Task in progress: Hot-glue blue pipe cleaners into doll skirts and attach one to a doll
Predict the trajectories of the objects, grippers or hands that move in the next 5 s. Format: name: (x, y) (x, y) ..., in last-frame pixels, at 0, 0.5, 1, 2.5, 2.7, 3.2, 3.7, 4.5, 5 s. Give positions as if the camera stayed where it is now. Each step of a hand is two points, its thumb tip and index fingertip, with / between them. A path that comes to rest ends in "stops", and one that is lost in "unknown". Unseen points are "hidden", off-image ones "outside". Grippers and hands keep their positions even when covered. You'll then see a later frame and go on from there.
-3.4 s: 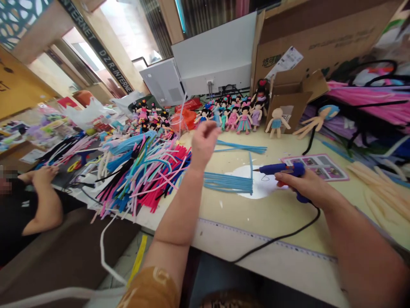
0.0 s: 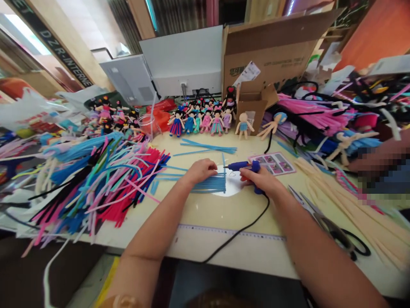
right hand: (239, 170)/(239, 174) (241, 174)/(244, 182) (238, 176)/(246, 184) (238, 176)/(245, 183) (239, 177)/(244, 182) (239, 177)/(243, 181) (240, 177)/(245, 181) (239, 177)/(246, 183) (238, 177)/(246, 185)

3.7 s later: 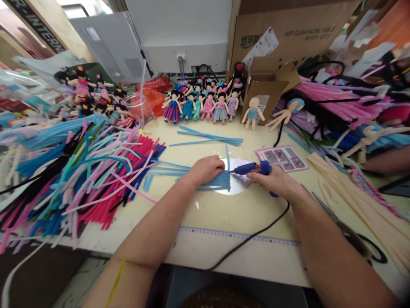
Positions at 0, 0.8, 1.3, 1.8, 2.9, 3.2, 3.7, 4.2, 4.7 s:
left hand: (221, 169)/(223, 172) (222, 169)/(222, 173) (218, 171)/(220, 172) (164, 165)/(169, 165) (150, 162)/(156, 158) (149, 158)/(159, 152) (222, 169)/(224, 171) stops

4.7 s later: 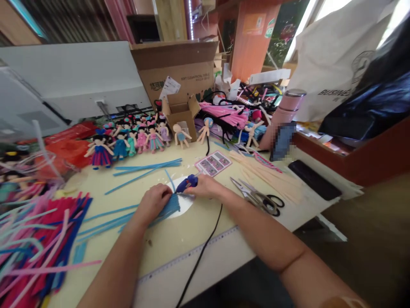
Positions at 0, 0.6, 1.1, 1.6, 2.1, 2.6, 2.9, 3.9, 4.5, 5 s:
blue hot glue gun: (187, 183) (190, 183) (189, 184) (189, 184) (189, 184) (188, 181) (187, 182) (189, 184) (193, 169) (196, 167)
blue pipe cleaner: (132, 181) (132, 181) (132, 181) (132, 181) (132, 181) (132, 181) (132, 181) (132, 181) (131, 182) (140, 186)
left hand: (171, 193)/(172, 196) (170, 195)/(173, 197) (169, 195)/(173, 197) (170, 196)/(173, 197) (169, 197)/(173, 197) (171, 195)/(172, 195) (171, 195)/(172, 195) (169, 197)/(173, 197) (159, 171)/(162, 169) (134, 153)/(134, 152)
right hand: (185, 192)/(191, 191) (187, 191)/(193, 191) (187, 193)/(192, 192) (187, 192)/(192, 192) (187, 192)/(192, 192) (183, 192)/(190, 190) (184, 192)/(191, 190) (187, 192)/(194, 193) (189, 175)/(192, 179) (191, 171)/(194, 176)

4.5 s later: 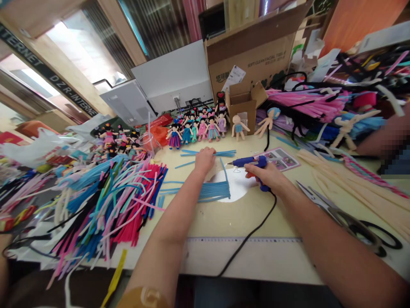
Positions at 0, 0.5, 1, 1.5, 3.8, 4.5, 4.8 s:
blue hot glue gun: (249, 161) (253, 159) (249, 161) (244, 164) (256, 169) (245, 170) (244, 172)
blue pipe cleaner: (192, 162) (198, 167) (203, 172) (192, 170) (199, 177) (191, 179) (192, 181)
left hand: (214, 157)/(215, 156) (199, 138)/(199, 137) (180, 168)/(174, 170) (216, 168)/(217, 170) (278, 144)/(282, 142) (218, 174)/(220, 176) (218, 177)/(221, 179)
right hand: (244, 165)/(245, 170) (247, 162)/(248, 167) (244, 165)/(245, 170) (241, 170)/(241, 171) (240, 170)/(240, 169) (240, 175)/(241, 177) (240, 178)/(246, 183)

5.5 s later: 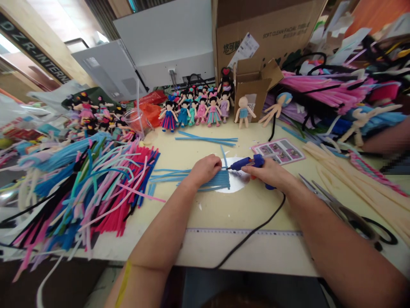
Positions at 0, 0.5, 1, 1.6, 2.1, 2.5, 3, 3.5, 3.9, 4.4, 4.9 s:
right hand: (243, 168)/(249, 175) (242, 168)/(245, 171) (242, 168)/(246, 171) (243, 168)/(246, 172) (243, 169)/(245, 170) (243, 169)/(245, 170) (243, 168)/(247, 172) (242, 169)/(248, 175) (240, 169)/(244, 172) (239, 169)/(243, 170) (241, 170)/(246, 175)

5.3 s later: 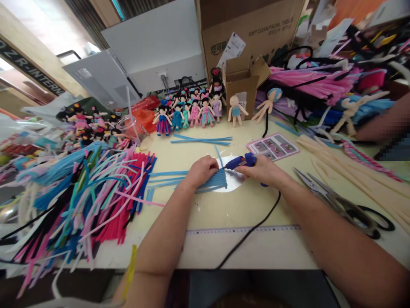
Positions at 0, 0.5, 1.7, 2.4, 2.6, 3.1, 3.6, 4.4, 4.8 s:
blue hot glue gun: (240, 161) (240, 162) (245, 153) (242, 152) (244, 151) (243, 152) stops
blue pipe cleaner: (184, 172) (185, 173) (173, 173) hidden hidden hidden hidden hidden hidden
blue pipe cleaner: hidden hidden hidden (216, 130) (212, 129) (194, 144) (175, 160) (184, 137) (187, 162)
left hand: (215, 169)/(217, 171) (215, 169)/(217, 171) (210, 152)/(212, 155) (211, 132)/(214, 134) (208, 132)/(210, 129) (193, 114)/(191, 115) (152, 154)/(148, 158) (156, 135)/(155, 140) (175, 156)/(173, 160)
right hand: (236, 168)/(242, 173) (236, 170)/(244, 174) (239, 157)/(241, 164) (237, 157)/(239, 162) (237, 156)/(241, 163) (238, 158)/(240, 162) stops

